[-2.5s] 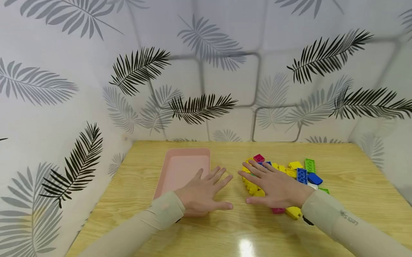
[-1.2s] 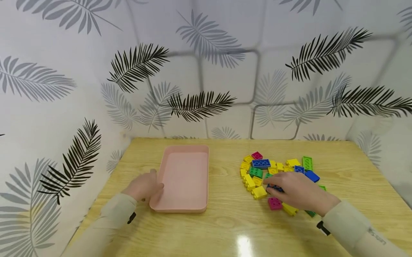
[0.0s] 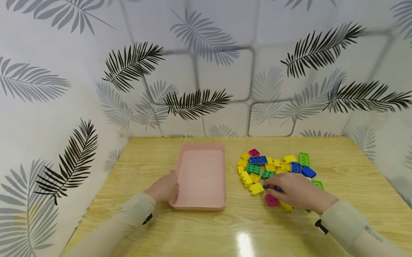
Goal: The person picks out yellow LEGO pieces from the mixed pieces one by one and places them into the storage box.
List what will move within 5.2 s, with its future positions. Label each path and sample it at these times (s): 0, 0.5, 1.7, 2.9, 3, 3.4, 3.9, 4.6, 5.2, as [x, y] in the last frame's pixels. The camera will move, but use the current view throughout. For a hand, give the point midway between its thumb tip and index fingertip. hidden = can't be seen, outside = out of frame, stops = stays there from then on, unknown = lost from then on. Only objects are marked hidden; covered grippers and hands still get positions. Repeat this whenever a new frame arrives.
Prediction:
pink storage tray: [200, 176] [211, 176] stops
yellow rectangular LEGO brick: [246, 178] [246, 178] [245, 174] [216, 165] stops
left hand: [179, 174] [189, 173] stops
right hand: [260, 184] [253, 181] [241, 170] [213, 164] [213, 164] [215, 163] [229, 165] [250, 188] [248, 187]

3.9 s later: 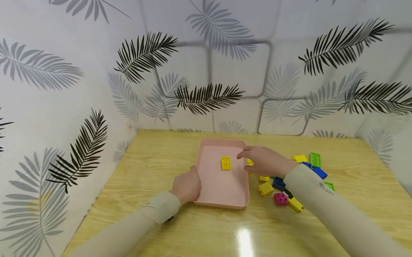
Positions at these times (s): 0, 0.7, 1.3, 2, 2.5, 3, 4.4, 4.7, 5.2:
yellow tall LEGO brick: [265, 188] [265, 189] [263, 188] [242, 171] [226, 170] [217, 176] [220, 180] stops
right hand: [239, 162] [259, 187] [257, 186] [237, 171] [223, 170] [216, 174] [246, 166] [256, 171] [259, 174]

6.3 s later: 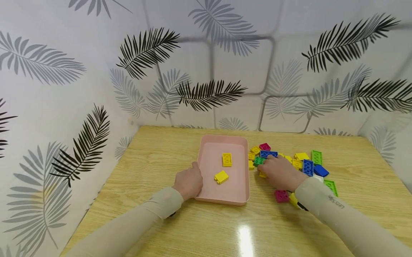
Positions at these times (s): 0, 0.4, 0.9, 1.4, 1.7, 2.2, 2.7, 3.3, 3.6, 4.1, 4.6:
yellow square LEGO brick: [263, 174] [259, 168] [241, 164] [236, 168] [236, 170] [239, 171] stops
right hand: [258, 172] [254, 166] [237, 164] [230, 168] [230, 169] [240, 166] [257, 167] [278, 184] [287, 191] [292, 190] [291, 188]

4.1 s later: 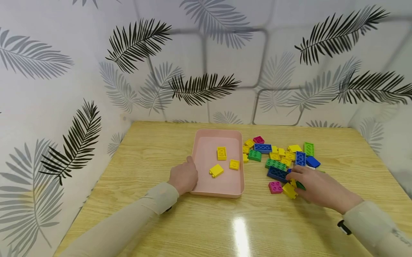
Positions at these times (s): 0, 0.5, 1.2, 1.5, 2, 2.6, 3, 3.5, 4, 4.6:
yellow square LEGO brick: [293, 183] [293, 182] [291, 178] [284, 171] [255, 156] [225, 152] [215, 155] [211, 162] stops
right hand: [285, 182] [284, 180] [282, 176] [275, 169] [249, 157] [220, 155] [210, 156] [207, 159] [222, 160] [258, 166]

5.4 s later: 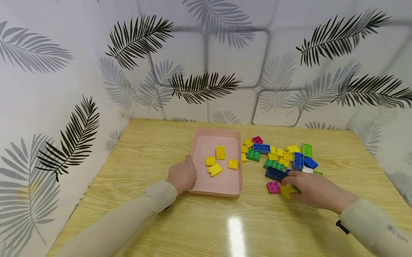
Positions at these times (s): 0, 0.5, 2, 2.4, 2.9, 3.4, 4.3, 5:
yellow tall LEGO brick: [288, 191] [287, 191] [256, 175] [239, 173] [226, 176] [220, 180] stops
right hand: [280, 188] [278, 190] [250, 174] [234, 172] [222, 176] [217, 179] [238, 157] [242, 156]

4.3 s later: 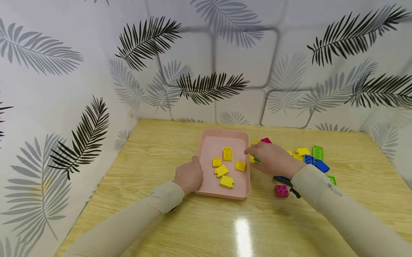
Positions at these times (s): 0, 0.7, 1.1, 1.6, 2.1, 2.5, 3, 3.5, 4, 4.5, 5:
small yellow LEGO brick: [252, 159] [252, 159] [252, 159] [255, 158] [251, 159] [237, 161] [229, 163] [231, 169] stops
right hand: [246, 159] [249, 158] [247, 157] [253, 157] [249, 158] [236, 159] [228, 161] [241, 154] [252, 148] [249, 152] [249, 152]

